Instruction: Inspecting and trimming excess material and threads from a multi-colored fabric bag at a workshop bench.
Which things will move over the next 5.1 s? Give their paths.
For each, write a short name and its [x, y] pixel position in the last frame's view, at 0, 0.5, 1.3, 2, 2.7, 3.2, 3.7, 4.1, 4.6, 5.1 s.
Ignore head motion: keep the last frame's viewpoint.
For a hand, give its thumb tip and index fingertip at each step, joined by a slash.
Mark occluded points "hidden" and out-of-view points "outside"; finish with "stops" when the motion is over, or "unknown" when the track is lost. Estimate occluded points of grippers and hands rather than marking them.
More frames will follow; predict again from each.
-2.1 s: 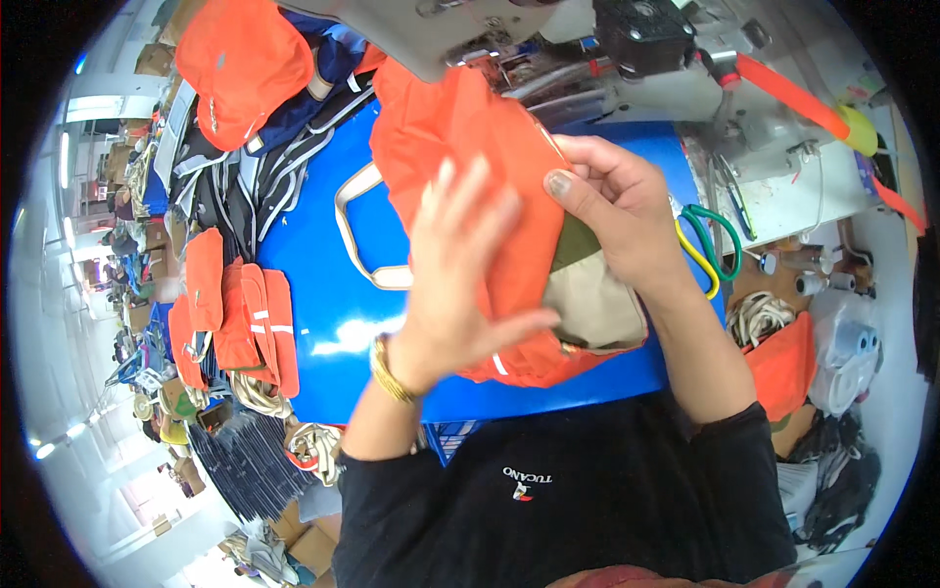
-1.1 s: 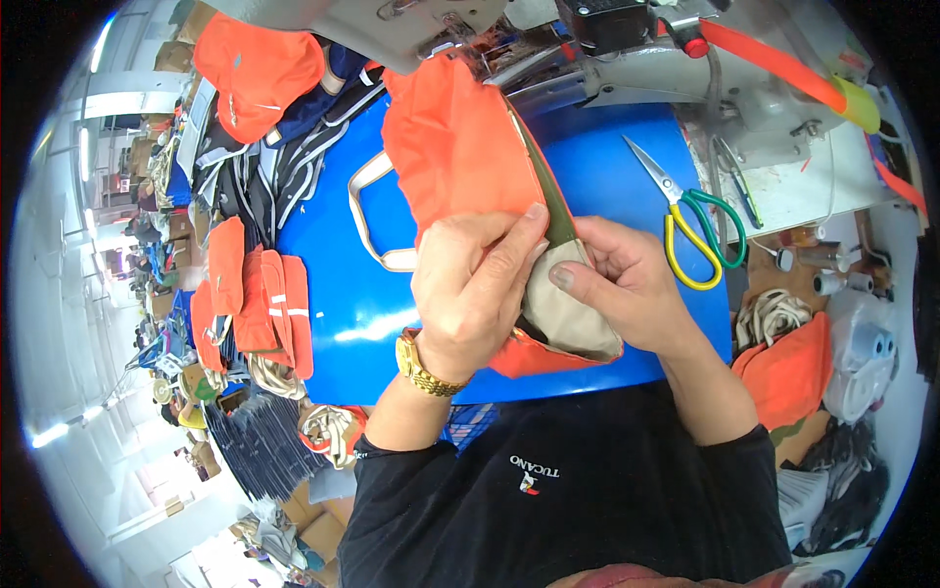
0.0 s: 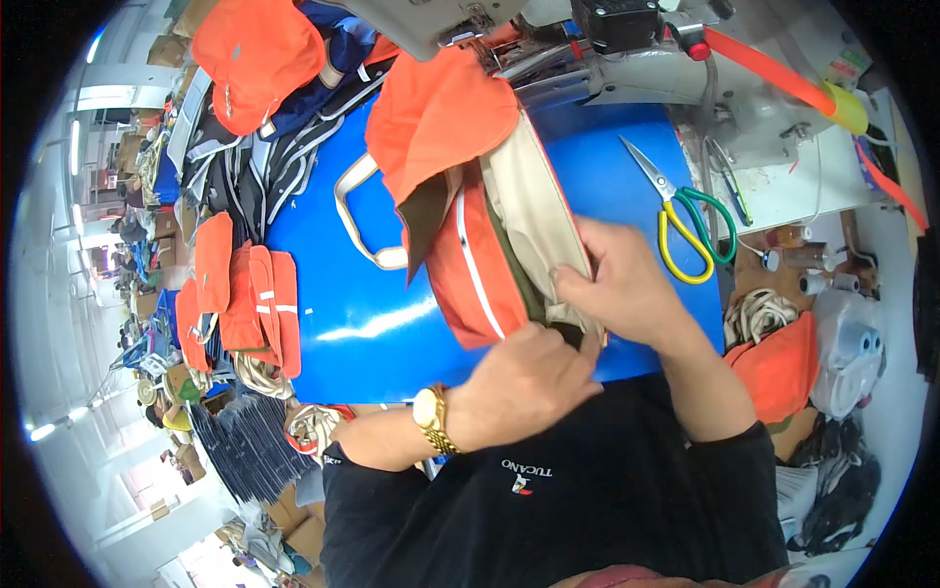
orange fabric bag with olive and beige lining: [477, 198] [495, 205] [482, 194] [481, 195] [466, 184] [447, 170] [445, 171] [477, 199] [467, 200] [464, 191]
left hand: [591, 390]/[592, 354] [490, 153]/[508, 106] [478, 123]/[498, 88] [489, 120]/[495, 109] [490, 212]/[512, 165] [513, 164]/[519, 125] [455, 226]/[464, 182] [505, 204]/[501, 185] [515, 210]/[523, 168] [512, 187]/[523, 141]
right hand: [559, 266]/[545, 244] [539, 199]/[533, 162] [522, 156]/[505, 112] [520, 162]/[505, 120] [554, 205]/[537, 168] [541, 178]/[523, 150] [543, 247]/[563, 215] [566, 355]/[599, 307] [548, 208]/[532, 164] [533, 176]/[508, 133]

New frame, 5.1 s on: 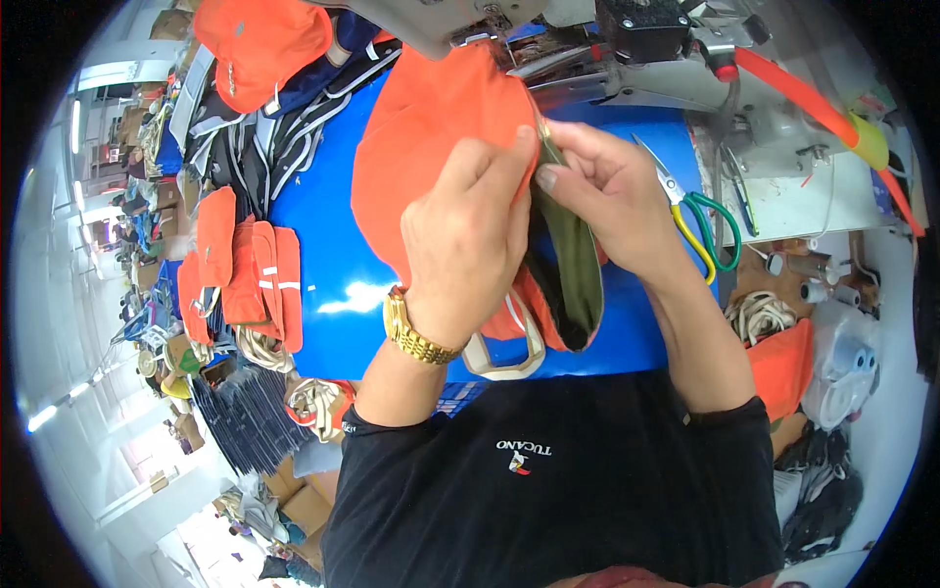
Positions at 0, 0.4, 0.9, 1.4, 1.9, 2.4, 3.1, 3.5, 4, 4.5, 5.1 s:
orange fabric bag with olive and beige lining: [470, 184] [470, 172] [469, 167] [457, 159] [470, 185] [470, 180] [451, 169] [442, 173] [453, 172] [477, 283] [490, 244]
left hand: [519, 182]/[532, 136] [502, 148]/[512, 102] [498, 138]/[508, 85] [495, 133]/[511, 88] [481, 153]/[501, 122] [468, 154]/[503, 122] [475, 142]/[501, 107] [504, 120]/[517, 83] [482, 176]/[483, 145] [447, 175]/[398, 165] [521, 275]/[530, 247]
right hand: [541, 172]/[518, 126] [531, 137]/[506, 102] [526, 144]/[505, 110] [532, 159]/[522, 125] [553, 307]/[594, 300] [562, 195]/[551, 193] [556, 170]/[553, 175] [560, 170]/[568, 179] [586, 167]/[569, 138] [563, 392]/[598, 352] [558, 296]/[586, 229]

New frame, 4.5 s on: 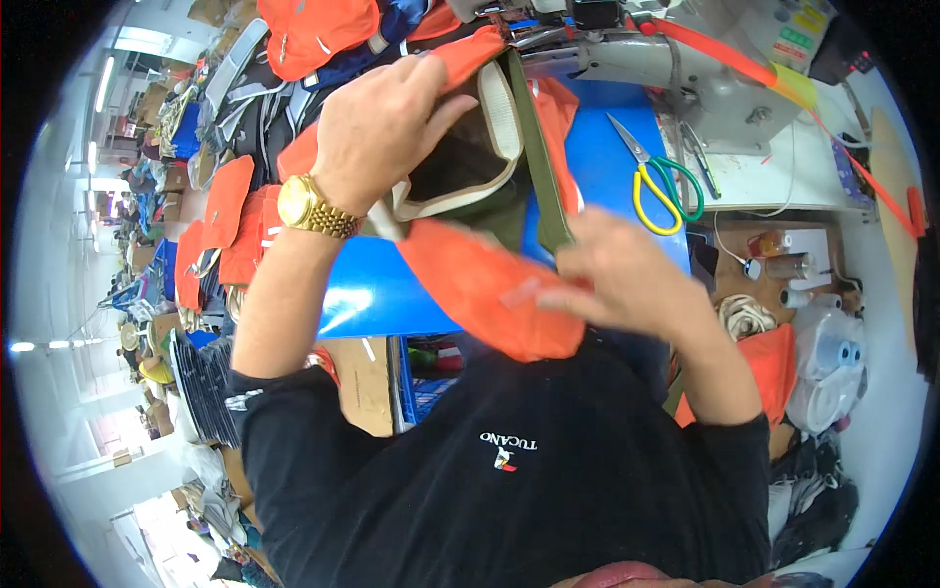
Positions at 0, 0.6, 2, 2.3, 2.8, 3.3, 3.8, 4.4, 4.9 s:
orange fabric bag with olive and beige lining: [477, 184] [488, 178] [498, 153] [501, 151] [503, 149] [499, 140] [495, 127] [496, 125] [484, 132]
left hand: [465, 101]/[433, 86] [512, 204]/[521, 178] [528, 177]/[539, 150] [532, 161]/[545, 136] [533, 165]/[543, 137] [526, 114]/[533, 94] [506, 108]/[514, 82] [504, 109]/[523, 81] [500, 174]/[482, 148]
right hand: [547, 307]/[579, 277] [543, 229]/[569, 179] [577, 247]/[569, 248] [568, 233]/[565, 237] [568, 239]/[570, 243] [557, 181]/[561, 195] [551, 152]/[559, 166] [539, 125]/[545, 142] [579, 181]/[573, 144]

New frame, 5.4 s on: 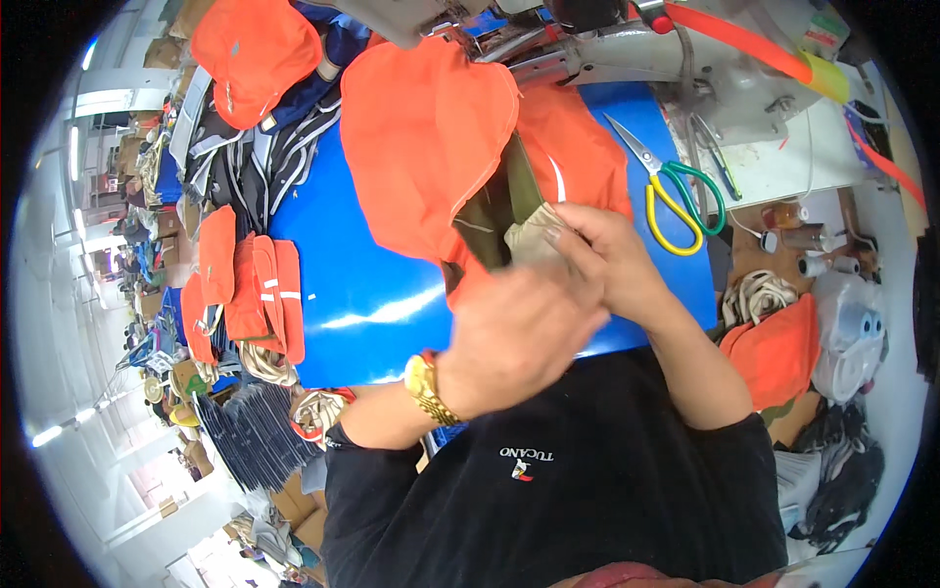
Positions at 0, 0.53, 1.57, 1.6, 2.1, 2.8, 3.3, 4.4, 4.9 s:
orange fabric bag with olive and beige lining: [477, 176] [483, 172] [463, 157] [462, 158] [454, 158] [460, 165] [453, 170] [434, 158] [465, 198]
left hand: [587, 315]/[592, 289] [460, 142]/[484, 97] [464, 116]/[479, 86] [465, 115]/[480, 85] [465, 124]/[477, 97] [478, 188]/[497, 138] [482, 173]/[496, 128] [515, 189]/[502, 158] [508, 262]/[525, 239]
right hand: [551, 240]/[535, 219] [570, 225]/[562, 213] [543, 161]/[534, 152] [543, 161]/[534, 151] [531, 138]/[514, 126] [595, 247]/[581, 223] [519, 124]/[508, 121] [562, 177]/[554, 151] [577, 300]/[558, 282]

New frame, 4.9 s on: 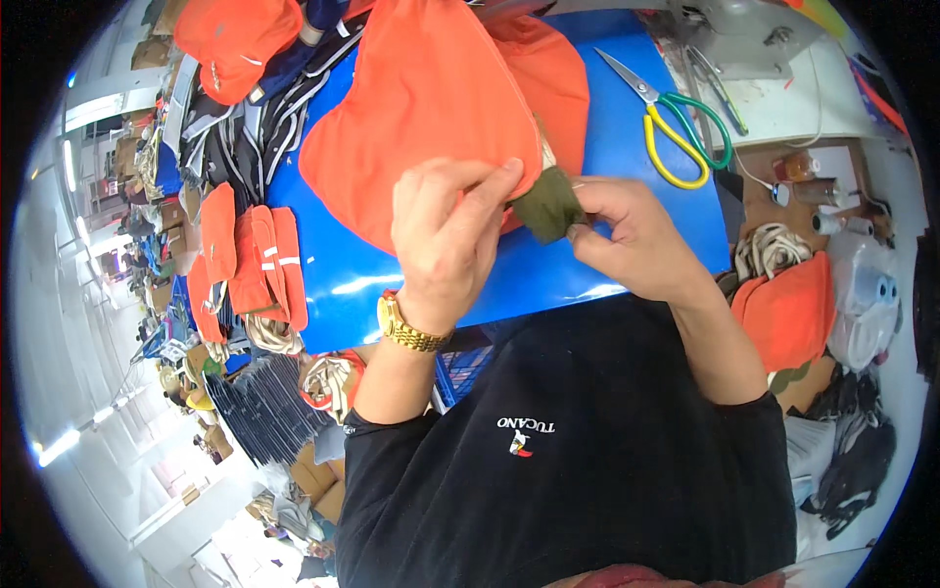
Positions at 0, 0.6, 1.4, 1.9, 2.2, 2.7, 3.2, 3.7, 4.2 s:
orange fabric bag with olive and beige lining: [448, 132] [440, 112] [408, 91] [393, 91] [397, 88] [393, 103] [429, 139] stops
left hand: [498, 197]/[513, 168] [497, 202]/[510, 163] [474, 112]/[490, 75] [453, 55]/[469, 23] [432, 85]/[451, 50] [439, 60]/[462, 23] [472, 44]/[471, 15] [455, 56]/[456, 37] [480, 68]/[480, 45]
right hand: [576, 236]/[554, 217] [550, 198]/[563, 212] [522, 104]/[510, 106] [498, 52]/[480, 54] [508, 58]/[515, 65] [530, 72]/[529, 77] [543, 95]/[551, 101] [510, 104]/[474, 78] [522, 82]/[509, 71]

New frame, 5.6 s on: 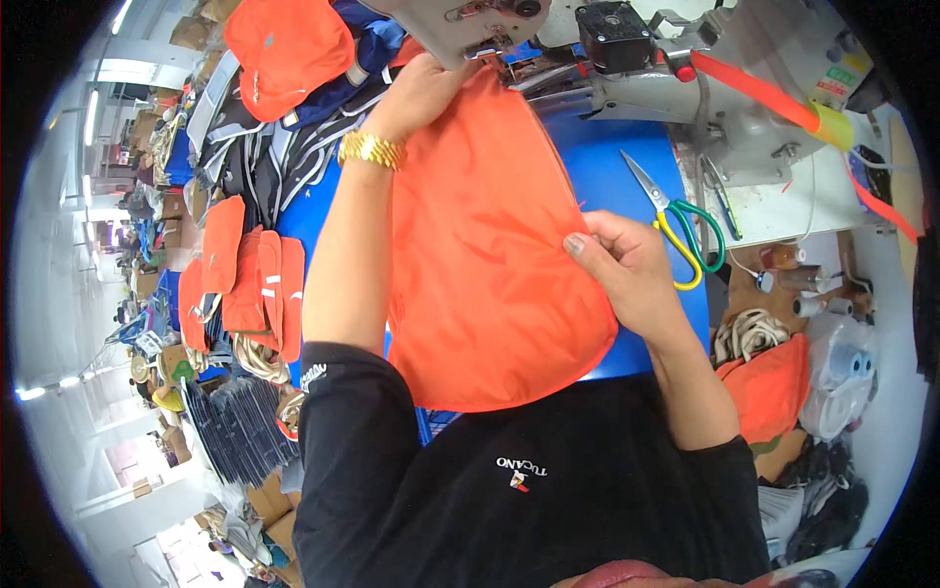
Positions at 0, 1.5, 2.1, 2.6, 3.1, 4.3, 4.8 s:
orange fabric bag with olive and beige lining: [488, 243] [494, 220] [488, 222] [488, 199] [467, 162] [429, 157] [420, 157]
left hand: [474, 57]/[468, 50] [487, 70]/[496, 58] [498, 60]/[503, 42] [469, 49]/[473, 35] [452, 4]/outside [556, 128]/[515, 86] [500, 163]/[506, 112]
right hand: [566, 238]/[557, 239] [680, 101]/[668, 105] [556, 188]/[553, 192] [554, 161]/[549, 172] [567, 154]/[563, 161] unknown

